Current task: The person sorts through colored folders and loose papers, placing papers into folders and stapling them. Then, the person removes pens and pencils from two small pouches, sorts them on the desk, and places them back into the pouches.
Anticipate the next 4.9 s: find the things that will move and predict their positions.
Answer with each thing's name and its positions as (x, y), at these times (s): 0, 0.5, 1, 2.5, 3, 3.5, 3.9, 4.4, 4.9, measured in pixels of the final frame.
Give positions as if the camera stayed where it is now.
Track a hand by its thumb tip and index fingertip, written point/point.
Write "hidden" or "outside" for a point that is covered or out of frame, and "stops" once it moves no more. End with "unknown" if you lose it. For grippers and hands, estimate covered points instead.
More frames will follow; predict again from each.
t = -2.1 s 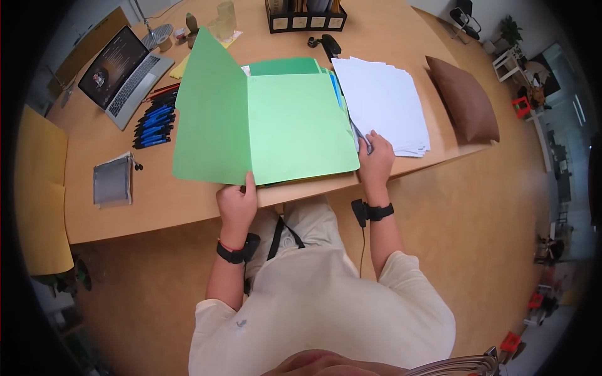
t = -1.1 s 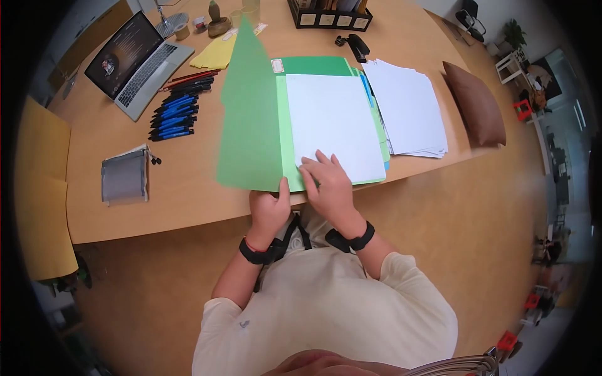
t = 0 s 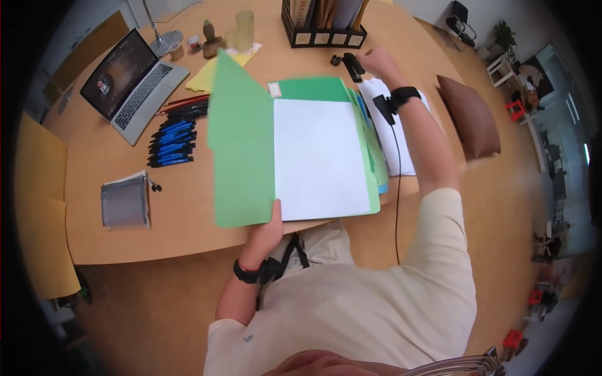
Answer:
green file folder: (263, 155) (263, 152) (267, 152) (264, 150) (267, 148) (257, 150) (247, 158) (251, 156) (313, 145)
white paper sheets: (320, 160) (319, 157) (323, 160) (317, 168) (318, 167) (313, 153) (306, 152) (310, 150) hidden
black stapler: (353, 66) (353, 67) (336, 49) (288, 83) (291, 83) (351, 73) (350, 73) (347, 69) (347, 69)
left hand: (277, 201)/(276, 208) (281, 204)/(282, 207) (278, 209)/(278, 205) (277, 202)/(280, 215) (277, 202)/(281, 216) (275, 200)/(280, 212) (274, 198)/(280, 210) (282, 204)/(284, 211) (289, 203)/(279, 179)
right hand: (356, 55)/(365, 59) (353, 61)/(360, 62) (341, 41)/(339, 47) (279, 56)/(280, 69) (281, 62)/(283, 68) (348, 59)/(351, 63) (351, 62)/(357, 66) (343, 47)/(350, 49) outside

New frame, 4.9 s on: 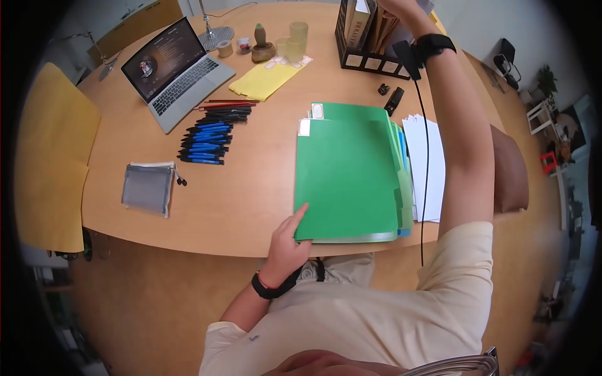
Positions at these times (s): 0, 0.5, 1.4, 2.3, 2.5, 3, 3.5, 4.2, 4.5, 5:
green file folder: (346, 179) (328, 180) (336, 191) (244, 207) (257, 209) (267, 201) (279, 206) stops
green file folder: (353, 112) (353, 112) (353, 112) (353, 112) (353, 112) (353, 112) (353, 112) (357, 162) (341, 158) (305, 168)
left hand: (310, 230)/(306, 204) (326, 245)/(308, 207) (325, 244)/(307, 206) (211, 235)/(205, 218) (220, 236)/(216, 220) (229, 227)/(214, 217) (341, 229)/(326, 205) (317, 209)/(315, 203) (292, 210)/(290, 204) (286, 212)/(282, 205)
right hand: outside (290, 66)/(295, 63) (301, 159)/(301, 133) (364, 208)/(375, 182) (366, 212)/(377, 189) (365, 224)/(377, 200) (413, 218)/(427, 202) (423, 216)/(428, 204) (432, 209)/(431, 203) (438, 207)/(435, 201)

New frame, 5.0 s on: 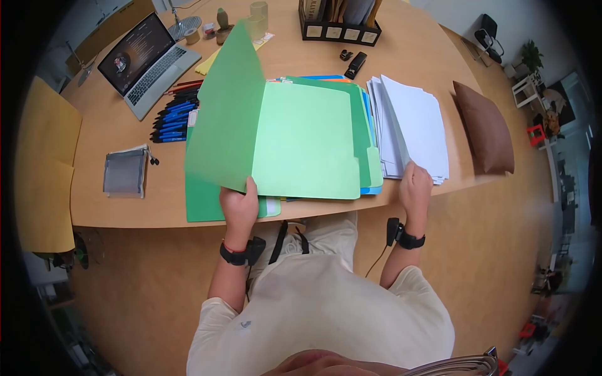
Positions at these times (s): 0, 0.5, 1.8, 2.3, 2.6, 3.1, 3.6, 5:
green file folder: (268, 136) (267, 136) (251, 137) (246, 133) (251, 130) (249, 129) (257, 132) (269, 122)
white paper sheets: (414, 124) (352, 129) (306, 147) (306, 142) (309, 145) (309, 143) (309, 150) (304, 161)
black stapler: (356, 65) (356, 65) (356, 65) (354, 66) (347, 66) (358, 62) (322, 46) (303, 61)
left hand: (246, 176)/(242, 169) (255, 179)/(255, 174) (260, 179)/(258, 174) (252, 184)/(255, 185) (254, 184)/(257, 188) (254, 181)/(257, 189) (255, 185)/(256, 187) (256, 184)/(255, 177)
right hand: (409, 164)/(406, 159) (321, 159)/(318, 148) (328, 146)/(320, 126) (348, 57)/(354, 69) (348, 50)/(347, 56) (355, 53)/(353, 53) (325, 29)/(318, 40) (295, 51)/(296, 61)

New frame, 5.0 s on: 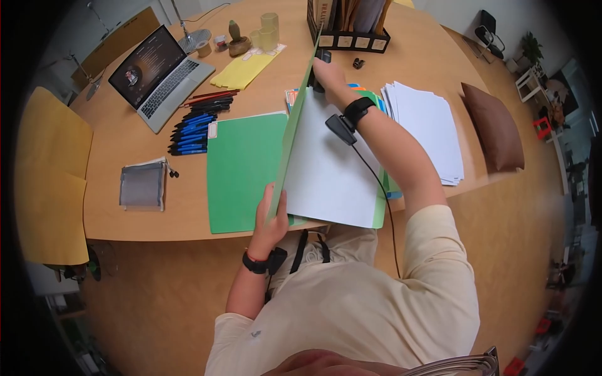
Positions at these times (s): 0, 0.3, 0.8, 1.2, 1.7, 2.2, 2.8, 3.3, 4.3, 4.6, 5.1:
green file folder: (294, 132) (302, 139) (296, 131) (322, 149) (314, 147) (307, 146) (324, 157) (326, 164) (249, 171) stops
green file folder: (372, 98) (372, 98) (372, 98) (372, 98) (372, 98) (372, 98) (372, 98) (372, 98) (372, 98) (372, 98) (343, 144)
white paper sheets: (331, 169) (336, 162) (335, 152) hidden hidden hidden hidden hidden hidden hidden hidden
black stapler: (321, 70) (354, 75) (371, 77) stops
left hand: (284, 193)/(282, 187) (282, 193)/(278, 175) (282, 191)/(270, 165) (305, 208)/(289, 177) (310, 208)/(291, 178) (305, 206)/(290, 179) (301, 199)/(292, 180) (294, 193)/(287, 179) (222, 216)/(213, 207) (258, 206)/(247, 194) (335, 203)/(324, 184)
right hand: (312, 62)/(313, 72) (347, 64)/(347, 66) (369, 69)/(371, 73) (370, 64)/(372, 68) (282, 55)/(283, 56) (264, 63)/(266, 65) (286, 125)/(281, 114) (314, 133)/(309, 112) (375, 181)/(370, 169) (375, 181)/(371, 170) (387, 180)/(384, 173)

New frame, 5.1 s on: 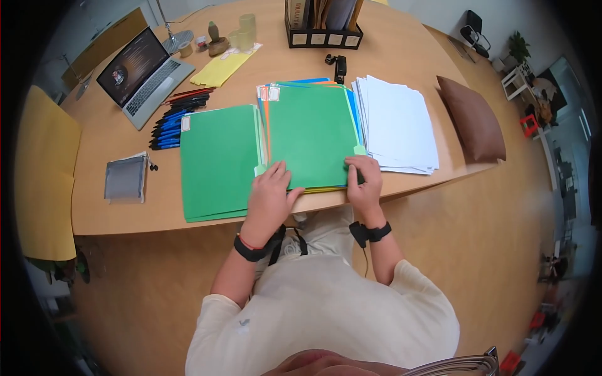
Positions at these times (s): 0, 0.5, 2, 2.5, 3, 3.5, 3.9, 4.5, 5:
green file folder: (311, 136) (314, 134) (261, 146) (260, 147) (248, 142) (248, 145) (246, 139) (243, 139) (240, 139)
white paper sheets: (398, 124) (398, 124) (395, 121) (362, 110) (300, 136) (300, 137) (291, 128) (296, 139) (294, 137)
black stapler: (340, 69) (340, 69) (340, 69) (340, 69) (340, 69) (340, 69) (340, 69) (339, 67) (350, 53)
left hand: (300, 191)/(289, 172) (288, 176)/(284, 171) (255, 181)/(257, 179) (256, 181)/(256, 174) (256, 180)/(256, 173) (268, 188)/(267, 180) (259, 184)/(262, 191) stops
right hand: (352, 168)/(349, 161) (373, 162)/(367, 154) (377, 151)/(379, 145) (349, 155)/(343, 136) (275, 193)/(273, 175) (274, 204)/(273, 177) (294, 159)/(283, 138) (334, 70)/(339, 72) (343, 45)/(341, 51)

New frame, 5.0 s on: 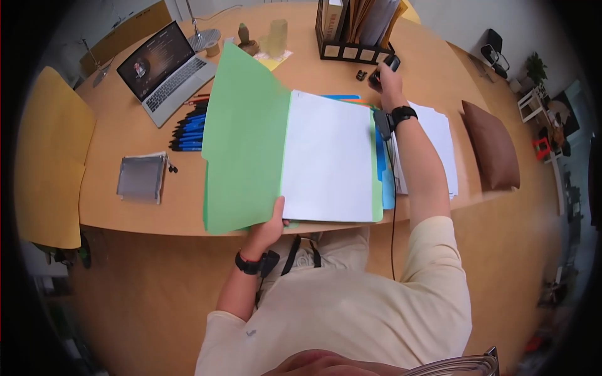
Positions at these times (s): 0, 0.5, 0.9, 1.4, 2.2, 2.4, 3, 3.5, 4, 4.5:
green file folder: (268, 150) (271, 148) (273, 148) (276, 150) (273, 149) (270, 150) (270, 148) (262, 151) (270, 148) (335, 157)
white paper sheets: (329, 158) (329, 161) (327, 172) (329, 174) (330, 163) (328, 161) (329, 160) (324, 154) (329, 157) (357, 213)
black stapler: (384, 72) (330, 58) (309, 75) (307, 75) (365, 87) (378, 90) (368, 88) (370, 83) stops
left hand: (282, 198)/(285, 205) (283, 200)/(286, 205) (284, 201)/(286, 207) (284, 203)/(284, 208) (281, 200)/(283, 206) (279, 199)/(283, 207) (280, 199)/(282, 205) (275, 196)/(281, 208) (282, 198)/(285, 206) (305, 220)/(300, 189)
right hand: (378, 64)/(375, 68) (324, 52)/(323, 58) (299, 70)/(300, 77) (295, 58)/(302, 80) (359, 74)/(360, 77) (376, 84)/(377, 87) (367, 73)/(369, 82) (362, 117)/(364, 128) (364, 135)/(364, 143) (365, 136)/(364, 143)

